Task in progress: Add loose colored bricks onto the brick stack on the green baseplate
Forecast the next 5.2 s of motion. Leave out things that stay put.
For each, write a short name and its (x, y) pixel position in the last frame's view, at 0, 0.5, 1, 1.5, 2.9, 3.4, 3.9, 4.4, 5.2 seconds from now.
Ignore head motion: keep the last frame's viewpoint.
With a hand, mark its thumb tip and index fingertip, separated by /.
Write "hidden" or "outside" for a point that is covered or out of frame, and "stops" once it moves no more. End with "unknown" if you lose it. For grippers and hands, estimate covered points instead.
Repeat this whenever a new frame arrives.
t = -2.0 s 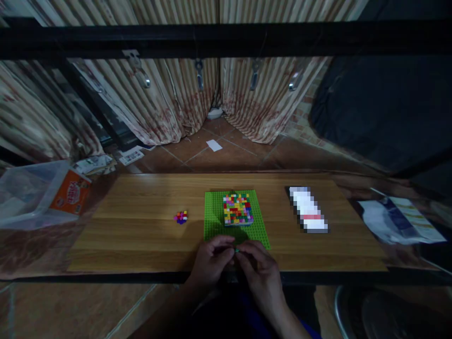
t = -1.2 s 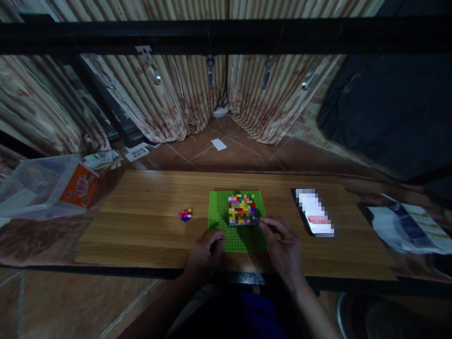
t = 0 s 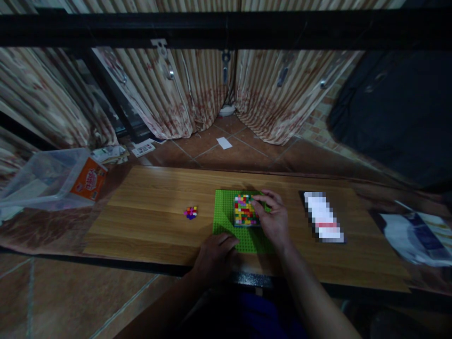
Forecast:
left hand: (233, 250)/(240, 245) (234, 250)/(240, 244) (234, 250)/(240, 244) (234, 250)/(239, 244) (234, 250)/(240, 244) (235, 250)/(240, 244) (233, 251)/(240, 245) (201, 227)/(205, 220) (201, 209)/(203, 206)
right hand: (254, 201)/(252, 199) (252, 200)/(251, 199) (252, 201)/(251, 199) (251, 201)/(252, 193) (251, 200)/(252, 191) (251, 199)/(250, 193) (250, 200)/(251, 193) (255, 199)/(255, 193) (273, 216)/(270, 211)

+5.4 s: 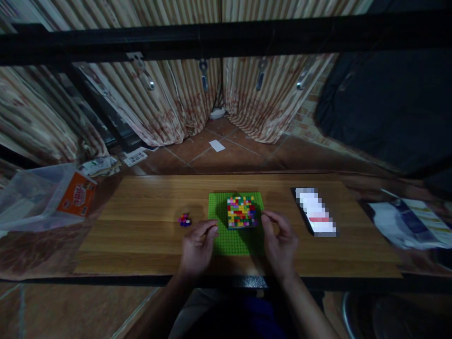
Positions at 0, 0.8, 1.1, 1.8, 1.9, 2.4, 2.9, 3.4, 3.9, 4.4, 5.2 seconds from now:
small yellow brick: (215, 226) (234, 242) (236, 238) (249, 203) (247, 202) (245, 200) (249, 199) hidden hidden hidden hidden
left hand: (215, 228)/(218, 224) (235, 247)/(238, 237) (234, 243)/(237, 234) (196, 231)/(200, 226) stops
right hand: (264, 219)/(262, 214) (240, 246)/(232, 242) (243, 243)/(236, 238) (252, 206)/(247, 204) (250, 203)/(245, 203) (245, 202)/(243, 201) (255, 201)/(252, 199) (250, 200)/(251, 196) (249, 201)/(250, 193) (248, 200)/(246, 194) (247, 200)/(243, 195)

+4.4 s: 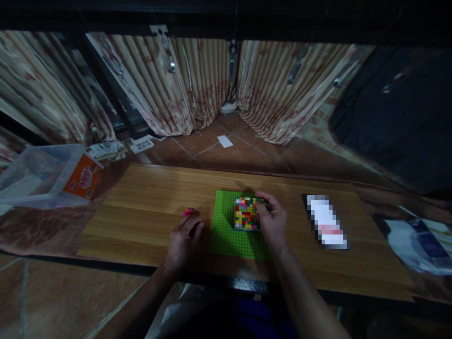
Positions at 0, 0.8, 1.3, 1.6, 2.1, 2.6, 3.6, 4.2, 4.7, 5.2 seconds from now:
small red brick: hidden hidden hidden hidden hidden (207, 228) (269, 210) (263, 204) (257, 203) (262, 202)
right hand: (258, 202)/(256, 196) (256, 202)/(252, 195) (242, 222)/(234, 213) (209, 239)/(200, 232) (205, 234)/(196, 230) (214, 237)/(204, 234) (271, 212)/(268, 209) (265, 206)/(259, 204) (260, 204)/(256, 204) (266, 205)/(262, 202)

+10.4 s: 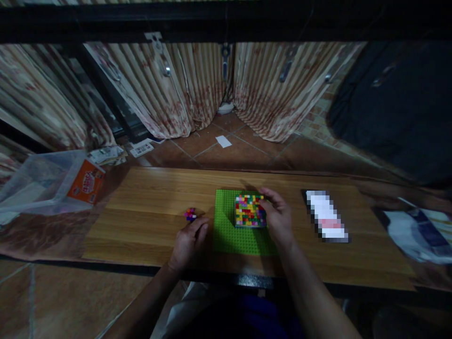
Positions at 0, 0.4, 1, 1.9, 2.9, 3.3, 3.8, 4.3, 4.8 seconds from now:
small purple brick: hidden hidden hidden hidden (238, 242) (243, 235) (266, 204) (260, 198) (259, 199)
left hand: (206, 226)/(210, 221) (206, 226)/(210, 221) (205, 226)/(210, 221) (195, 220)/(197, 217) (238, 242)/(234, 241) (238, 231)/(235, 230) (207, 220)/(208, 217) (210, 221)/(212, 220) (210, 221)/(212, 219)
right hand: (261, 199)/(261, 191) (259, 199)/(258, 191) (259, 198)/(259, 189) (281, 222)/(278, 217) (238, 247)/(231, 238) (248, 239)/(243, 236) (268, 207)/(266, 205) (261, 201)/(258, 198) (263, 200)/(257, 198)

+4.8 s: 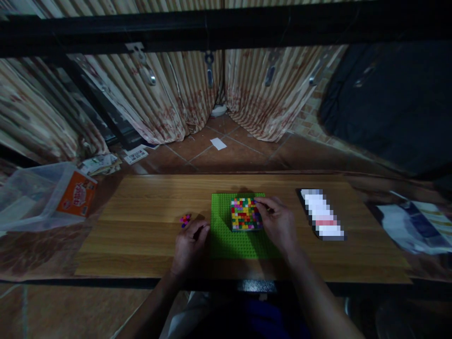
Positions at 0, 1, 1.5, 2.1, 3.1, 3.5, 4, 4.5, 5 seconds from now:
small white brick: hidden hidden hidden hidden (220, 246) (265, 209) (259, 200) (258, 198) hidden
left hand: (206, 227)/(208, 225) (207, 227)/(209, 225) (208, 227)/(210, 225) (203, 227)/(206, 222) (218, 242)/(220, 228) (191, 228)/(186, 215) (192, 227)/(190, 216) stops
right hand: (258, 203)/(252, 201) (257, 202)/(253, 196) (255, 202)/(251, 196) (244, 225)/(236, 218) (222, 249)/(217, 256) (267, 211)/(263, 210) (259, 203)/(256, 202) (258, 201)/(257, 197) (259, 201)/(253, 195)

